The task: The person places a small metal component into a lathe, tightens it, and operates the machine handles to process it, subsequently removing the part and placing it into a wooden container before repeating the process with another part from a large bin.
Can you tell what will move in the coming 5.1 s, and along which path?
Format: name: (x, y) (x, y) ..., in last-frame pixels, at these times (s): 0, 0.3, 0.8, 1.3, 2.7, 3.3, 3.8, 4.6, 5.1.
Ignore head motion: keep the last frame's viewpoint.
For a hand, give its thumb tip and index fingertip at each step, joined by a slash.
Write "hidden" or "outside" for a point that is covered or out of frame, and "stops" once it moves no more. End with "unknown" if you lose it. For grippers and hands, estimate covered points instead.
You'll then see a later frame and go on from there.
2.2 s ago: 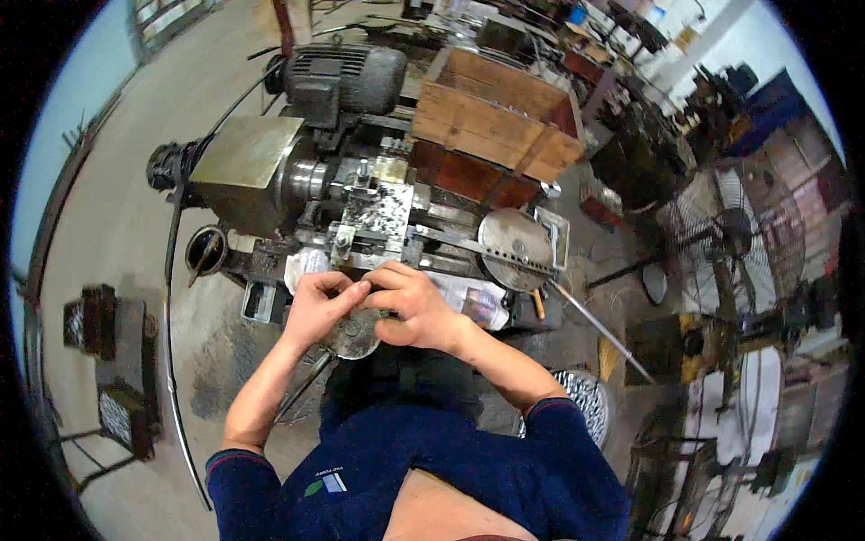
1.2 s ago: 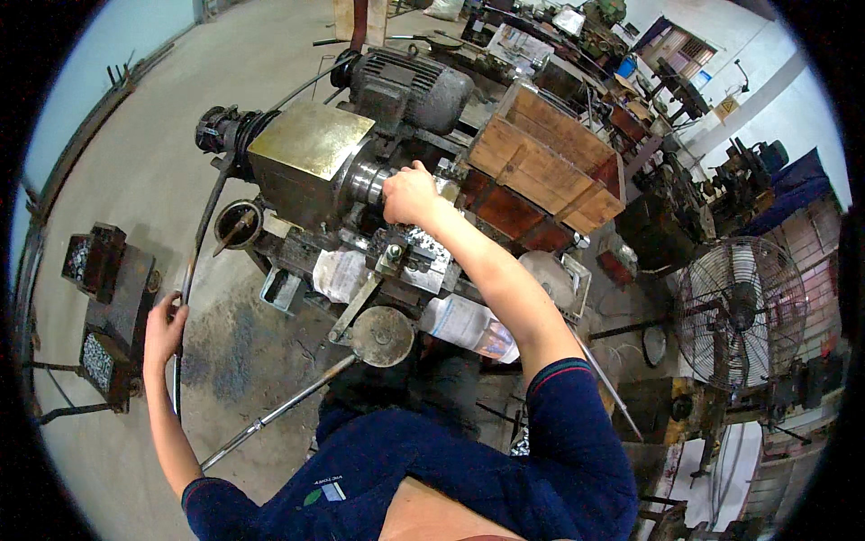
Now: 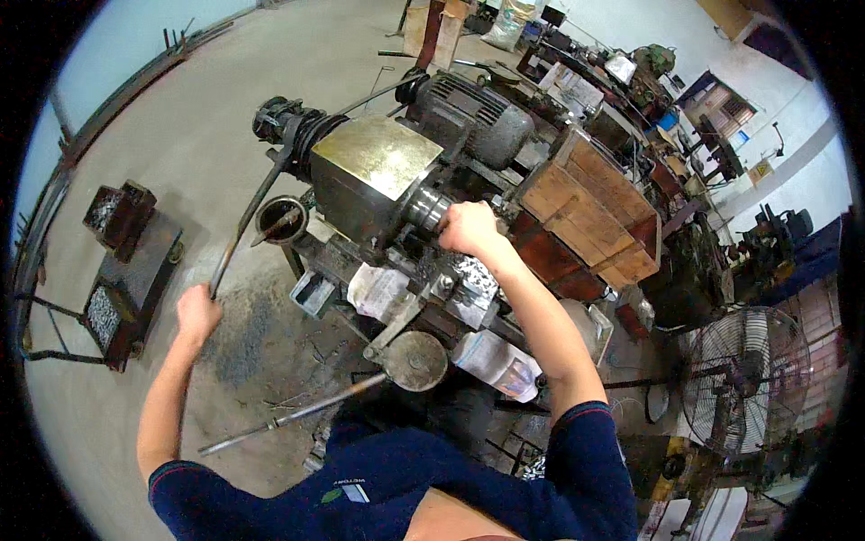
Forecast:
long curved clamping lever: (232, 246) (200, 218) (219, 208) (219, 208) (219, 208) (219, 208) (228, 225) (242, 222) (259, 196)
short black switch handle: hidden hidden (298, 285) (279, 279) (291, 283) (280, 265) stops
small metal component: (446, 220) (449, 220) (442, 220) (442, 220) (442, 220) (442, 220) (434, 213) (433, 213) (610, 190)
left hand: (195, 295)/(196, 287) (166, 251)/(165, 250) (303, 297)/(297, 284) (274, 292)/(272, 283) (306, 296)/(294, 291) (280, 283)/(276, 271) (206, 267)/(189, 271) (221, 295)/(206, 288) (232, 262)/(229, 261)
right hand: (450, 238)/(447, 231) (449, 239)/(454, 232) (552, 340)/(554, 319) (594, 436)/(606, 430) (605, 423)/(609, 424) (565, 340)/(576, 315) (431, 243)/(434, 233) (432, 243)/(436, 238) (582, 217)/(595, 200)

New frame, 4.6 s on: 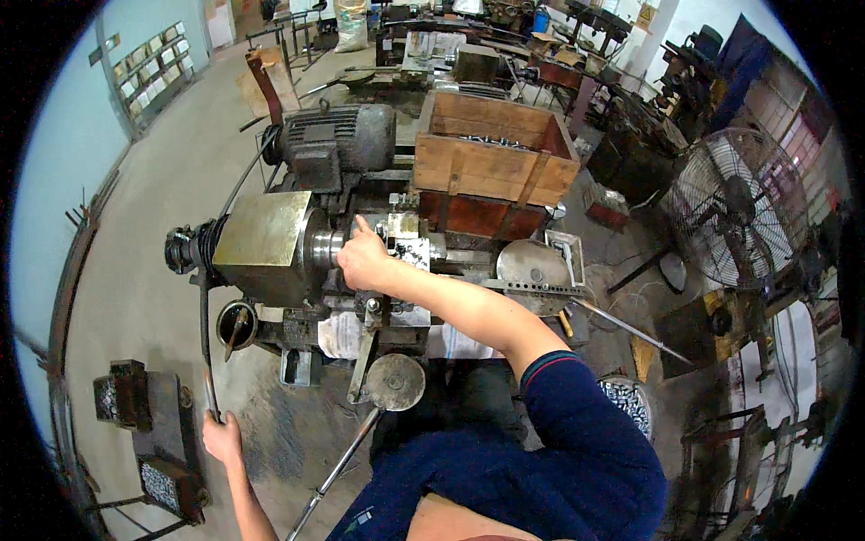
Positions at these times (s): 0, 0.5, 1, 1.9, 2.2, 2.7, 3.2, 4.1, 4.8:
long curved clamping lever: (205, 349) (206, 320) (197, 326) (204, 335) (230, 323) (215, 375) (215, 375) (210, 387) (175, 364)
small metal component: (343, 249) (485, 128) hidden hidden hidden hidden hidden hidden hidden
small metal component: hidden hidden hidden (610, 389) (584, 360) (414, 331) (407, 327) (356, 243) (366, 239)
left hand: (227, 413)/(214, 415) (221, 383)/(219, 383) (209, 388)/(206, 387) (216, 387)/(209, 383) (243, 375)/(232, 359) (424, 338)/(416, 344) (407, 334)/(400, 347) (227, 422)/(219, 420) (166, 413)/(164, 410)
right hand: (357, 274)/(360, 267) (472, 169)/(477, 146) (599, 379)/(601, 368) (607, 400)/(613, 390) (579, 387)/(586, 364) (446, 381)/(428, 354) (428, 368)/(412, 351) (366, 271)/(366, 260) (362, 266)/(365, 255)

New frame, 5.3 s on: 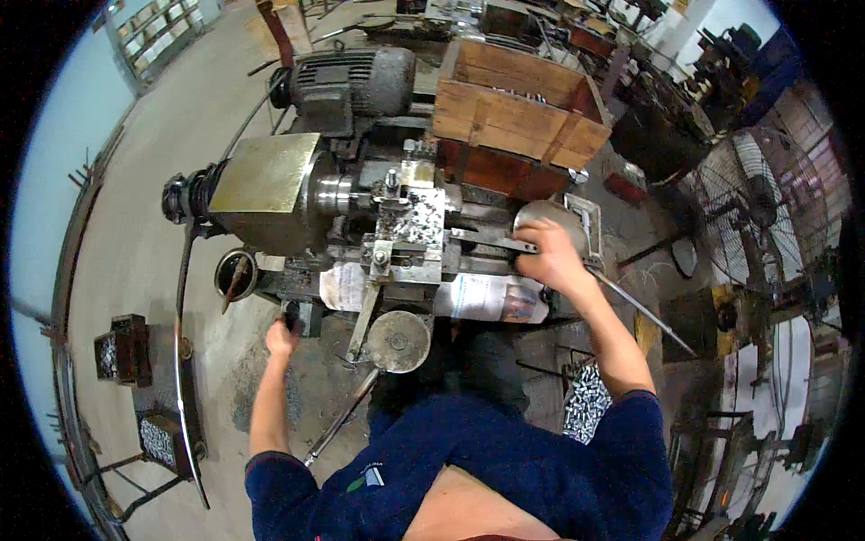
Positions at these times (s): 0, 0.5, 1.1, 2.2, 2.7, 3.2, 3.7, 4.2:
long curved clamping lever: (180, 304) (180, 304) (180, 304) (180, 304) (180, 288) (202, 309) (197, 272) (180, 277)
long steel feed lever: (643, 311) (638, 315) (577, 376) (647, 309) stops
short black switch handle: (289, 316) (271, 320) (282, 319) (287, 313) hidden hidden hidden (280, 315)
small metal component: (362, 197) (362, 197) (362, 197) (362, 197) (349, 193) (345, 193) (527, 91) hidden
left hand: (292, 329)/(281, 320) (270, 337)/(267, 326) (283, 364)/(282, 356) (293, 325)/(280, 323) (184, 319)/(176, 312) (225, 367)/(213, 377) (207, 326)/(207, 335) (198, 321)/(199, 325)
right hand: (522, 259)/(517, 237) (633, 329)/(642, 321) (566, 398)/(570, 394) (626, 302)/(633, 288) (373, 221)/(370, 205) (363, 213)/(365, 205) (533, 153)/(536, 119) (619, 369)/(622, 366)

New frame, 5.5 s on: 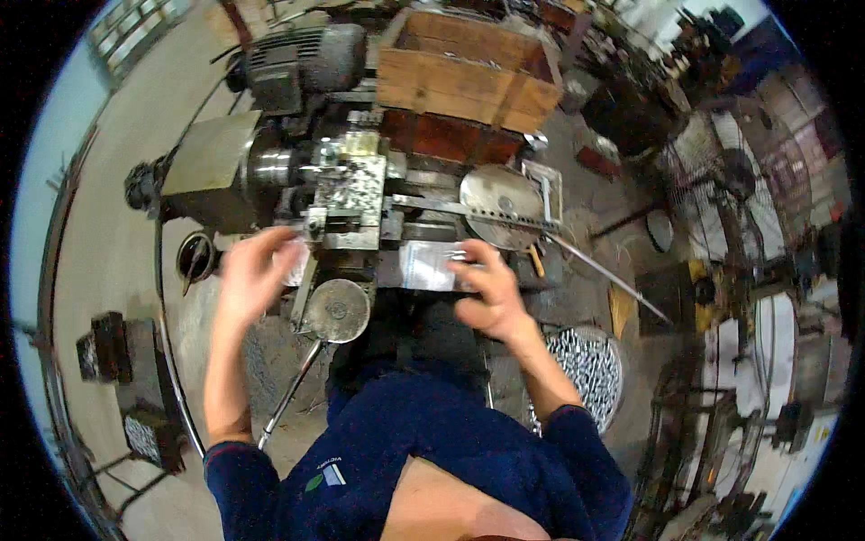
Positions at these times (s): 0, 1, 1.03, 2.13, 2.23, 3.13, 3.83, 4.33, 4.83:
long curved clamping lever: (160, 291) (160, 291) (160, 291) (140, 303) (141, 291) (144, 284) stops
long steel feed lever: (612, 277) (612, 277) (612, 277) (612, 277) (612, 277) (591, 299) (539, 343) (609, 278) (612, 280)
small metal component: (459, 256) (326, 190) (320, 169) (325, 160) (323, 161) (307, 172) stops
left hand: (296, 249)/(291, 235) (210, 260)/(214, 251) (193, 276)/(192, 267) (137, 351)/(133, 348) (144, 325)/(137, 320) (229, 341)/(225, 335) (240, 313)/(234, 311) (253, 300)/(242, 302) (253, 311)/(245, 312)
right hand: (463, 303)/(452, 264) (326, 208)/(318, 196) (324, 200)/(320, 189) (325, 183)/(317, 176) (327, 182)/(316, 171) (591, 313)/(598, 308) (536, 363)/(536, 359) (607, 281)/(611, 278) (568, 259)/(577, 236)

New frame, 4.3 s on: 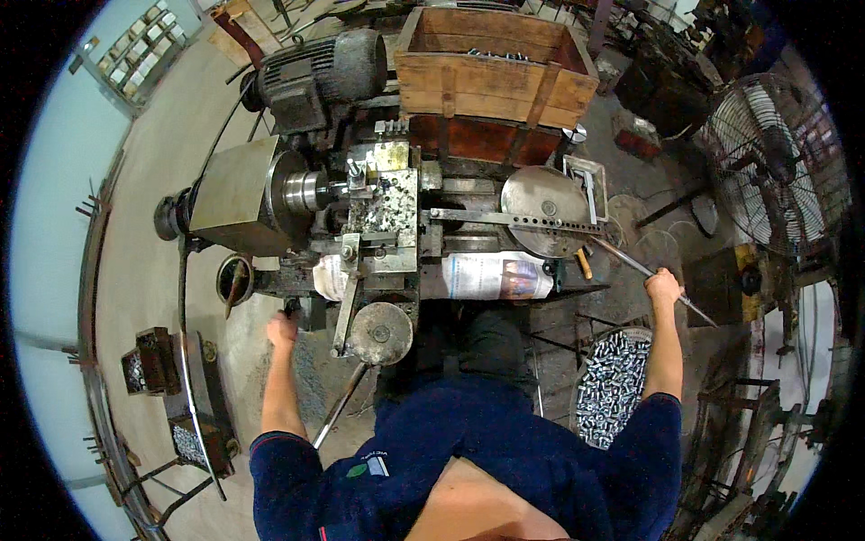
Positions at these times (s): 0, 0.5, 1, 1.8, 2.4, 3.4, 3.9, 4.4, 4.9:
long curved clamping lever: (181, 308) (181, 308) (181, 308) (191, 315) (194, 302) (186, 289) (187, 296) (193, 289) (193, 353)
small metal component: (335, 188) (335, 188) (333, 180) (313, 184) (449, 67) hidden hidden hidden hidden
small metal component: hidden hidden hidden hidden hidden hidden hidden (618, 321) (404, 273)
left hand: (295, 313)/(283, 315) (295, 324)/(287, 326) (167, 348)/(165, 346) (201, 375)/(212, 389) (217, 346)/(216, 354) (200, 330)/(203, 340) (198, 334)/(200, 343) (212, 343)/(195, 327) (404, 297)/(408, 303)
right hand: (653, 281)/(657, 277) (614, 261)/(623, 236) (343, 211)/(340, 194) (334, 207)/(327, 199) (438, 98)/(442, 85) (619, 344)/(621, 342) (617, 340)/(621, 337) (621, 330)/(624, 325) (432, 338)/(409, 312)

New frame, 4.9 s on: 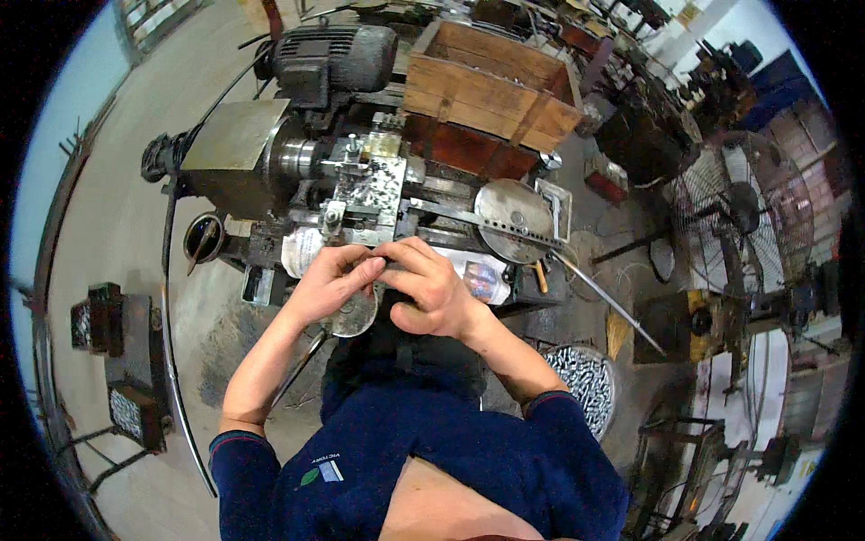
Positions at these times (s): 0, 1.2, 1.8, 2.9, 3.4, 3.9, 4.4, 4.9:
long curved clamping lever: (166, 277) (166, 297) (138, 290) (147, 261) stops
long steel feed lever: (611, 302) (611, 302) (611, 302) (583, 329) (535, 357) (604, 308) (612, 292) (608, 298)
small metal component: (374, 257) (336, 159) (347, 160) (325, 169) (325, 169) (325, 169) (325, 169) (329, 160)
left hand: (381, 262)/(381, 272) (178, 335)/(164, 323) (130, 329)/(127, 327) (224, 323)/(219, 318) (235, 312)/(233, 307) (254, 288)/(242, 288) (257, 298)/(243, 293) (137, 291)/(133, 287)
right hand: (401, 305)/(384, 275) (334, 182)/(334, 173) (332, 178)/(337, 168) (577, 346)/(587, 342) (524, 385)/(523, 379) (603, 317)/(613, 316) (577, 271)/(582, 253) (336, 185)/(334, 173)

